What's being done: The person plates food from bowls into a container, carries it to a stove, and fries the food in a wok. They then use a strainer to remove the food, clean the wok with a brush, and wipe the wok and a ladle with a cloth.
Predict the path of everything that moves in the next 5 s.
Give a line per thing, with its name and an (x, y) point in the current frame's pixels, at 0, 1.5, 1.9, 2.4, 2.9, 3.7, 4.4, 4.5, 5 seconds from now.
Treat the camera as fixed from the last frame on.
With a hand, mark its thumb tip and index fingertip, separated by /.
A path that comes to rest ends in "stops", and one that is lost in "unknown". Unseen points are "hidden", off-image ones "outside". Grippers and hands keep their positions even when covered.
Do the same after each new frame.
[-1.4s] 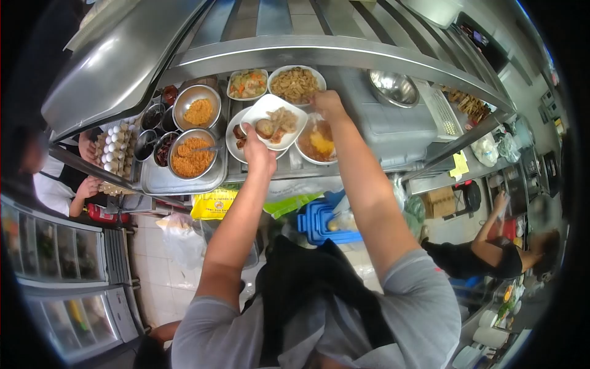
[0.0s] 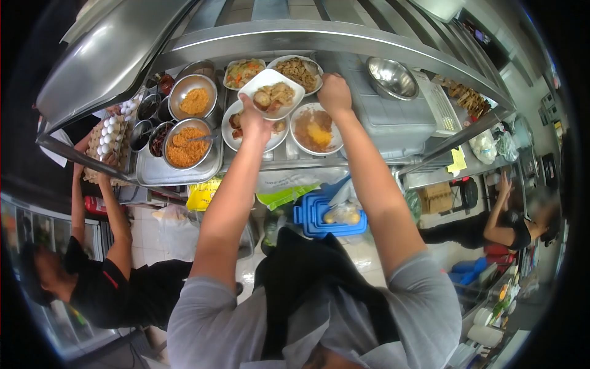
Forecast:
white square food container: (272, 95) (271, 93) (281, 87) (275, 97) (258, 142) (259, 128) (264, 106) (266, 102) (281, 89)
metal spoon: (313, 77) (311, 78) (300, 80) (306, 71) (313, 85) (311, 87) (314, 83) (312, 79) (309, 83)
left hand: (242, 92)/(258, 90) (242, 88)/(259, 90) (253, 81)/(270, 81) (245, 92)/(262, 88) (223, 143)/(240, 133) (225, 129)/(240, 120) (234, 105)/(248, 101) (235, 100)/(249, 97) (250, 87)/(268, 86)
right hand: (326, 80)/(323, 78) (322, 80)/(317, 80) (316, 86)/(314, 86) (326, 84)/(320, 81) (320, 84)/(321, 85) (319, 83)/(321, 86) (319, 83)/(320, 87) (321, 79)/(320, 83) (323, 100)/(322, 96)

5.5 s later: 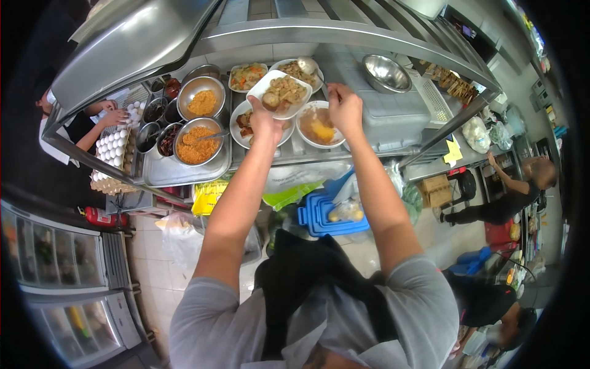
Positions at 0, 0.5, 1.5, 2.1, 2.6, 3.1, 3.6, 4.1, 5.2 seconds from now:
white square food container: (279, 95) (261, 172) (255, 274) (343, 351) outside outside outside outside hidden
white square food container: hidden hidden outside outside outside outside outside outside (185, 305)
left hand: (251, 94)/(267, 92) (226, 177)/(245, 163) (270, 316)/(254, 290) (389, 358)/(379, 352) outside outside outside unknown
right hand: (332, 87)/(329, 84) (317, 88)/(321, 84) (247, 240)/(246, 246) (294, 352)/(304, 346) outside outside outside/(235, 366) outside (211, 313)/(215, 302)

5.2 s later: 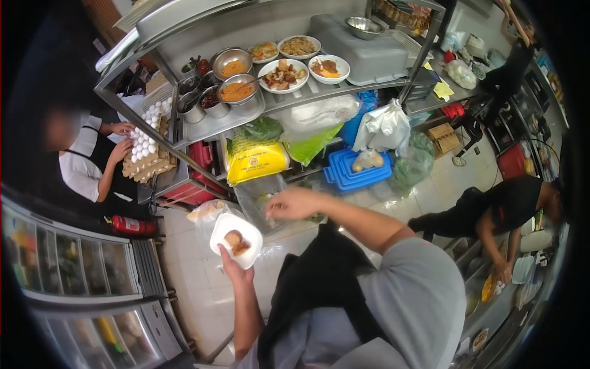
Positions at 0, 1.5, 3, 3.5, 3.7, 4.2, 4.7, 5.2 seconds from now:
white square food container: (236, 241) (287, 150) (295, 59) (295, 46) (296, 47) (289, 50) (298, 70) (299, 77)
metal spoon: hidden (314, 35) (312, 33) (310, 40) (309, 36) (317, 35) (312, 41) (303, 40)
left hand: (217, 244)/(227, 233) (269, 142)/(275, 144) (277, 62)/(278, 64) (281, 47)/(280, 54) (281, 49)/(281, 55) (274, 52)/(274, 57) (279, 71)/(284, 72) unknown
right hand: (270, 214)/(272, 209) (320, 34)/(320, 35) (321, 32)/(317, 34) (322, 42)/(319, 41) (324, 45)/(322, 44) (325, 33)/(324, 34) (317, 36)/(317, 33) (312, 31)/(311, 32)

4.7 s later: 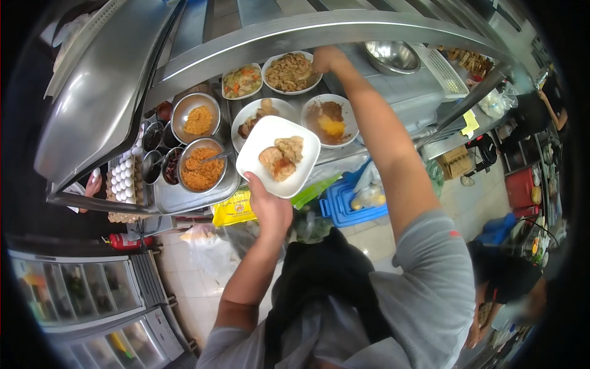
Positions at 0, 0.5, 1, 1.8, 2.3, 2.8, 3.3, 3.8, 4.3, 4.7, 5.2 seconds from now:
white square food container: (278, 156) (278, 169) (278, 183) (276, 175) (268, 146) (268, 108) (276, 81) (271, 91) (263, 109) (267, 102) (276, 92)
metal spoon: (309, 70) (294, 74) (315, 69) (304, 77) (306, 76) (311, 69) (299, 65) (311, 56) (310, 77) (311, 73) (305, 79)
right hand: (317, 63)/(318, 57) (308, 60)/(307, 59) (320, 60)/(322, 50) (311, 73)/(317, 76) (310, 71)/(310, 71) (320, 67)/(317, 68) (318, 63)/(314, 62) (328, 60)/(322, 57) (318, 73)/(317, 73) (327, 69)/(325, 70) (324, 78)/(321, 79)

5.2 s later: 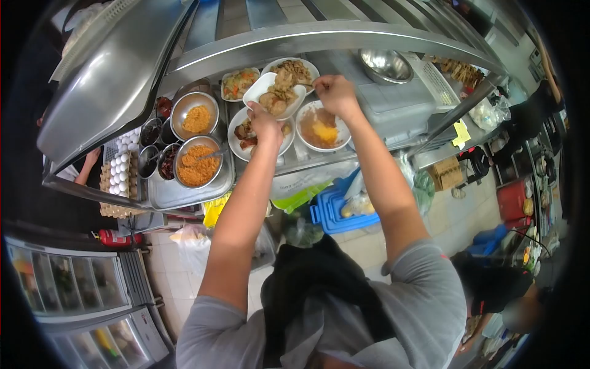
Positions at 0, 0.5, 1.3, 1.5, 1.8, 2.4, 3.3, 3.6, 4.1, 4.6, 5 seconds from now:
white square food container: (274, 96) (276, 104) (274, 142) (274, 146) (272, 155) (283, 171) (304, 156) (288, 194) (227, 302) (171, 346) (161, 365)
metal spoon: (302, 84) (325, 84) (342, 127) (340, 129) (336, 135) (337, 131) (315, 130) (334, 125) hidden hidden hidden
left hand: (249, 100)/(253, 102) (250, 109)/(259, 105) (242, 148)/(253, 139) (243, 151)/(252, 142) (242, 162)/(251, 150) (254, 177)/(264, 165) (270, 159)/(279, 149) (254, 197)/(266, 187) (207, 313)/(214, 300) (170, 359)/(172, 349) outside
right hand: (320, 84)/(317, 85) (350, 99)/(345, 93) (359, 142)/(355, 136) (358, 138)/(355, 138) (351, 138)/(347, 137) (357, 134)/(353, 134) (355, 144)/(344, 136) (362, 137)/(357, 134) (338, 141)/(355, 137) (168, 333)/(170, 332) (152, 356)/(155, 358)

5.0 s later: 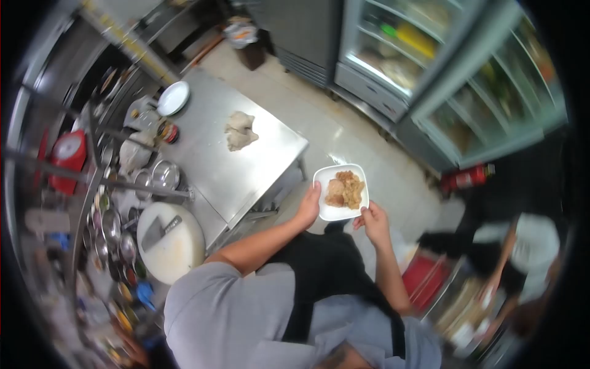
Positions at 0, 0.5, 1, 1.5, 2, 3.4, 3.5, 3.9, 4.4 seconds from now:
white square food container: (340, 192) (299, 103) (267, 45) (206, 36) (163, 85) hidden hidden hidden hidden
left hand: (315, 180)/(322, 180) (276, 110)/(282, 116) (253, 54)/(257, 56) (207, 40)/(209, 42) (168, 82)/(169, 86) (164, 167)/(172, 166) (157, 159)/(157, 155) (116, 116)/(120, 116) (92, 118)/(94, 121)
right hand: (363, 206)/(356, 204) (318, 90)/(315, 96) (276, 32)/(276, 38) (228, 22)/(231, 27) (227, 37)/(230, 38) (132, 99)/(136, 98) (114, 111)/(119, 112) (85, 125)/(85, 128) (98, 59)/(100, 55)

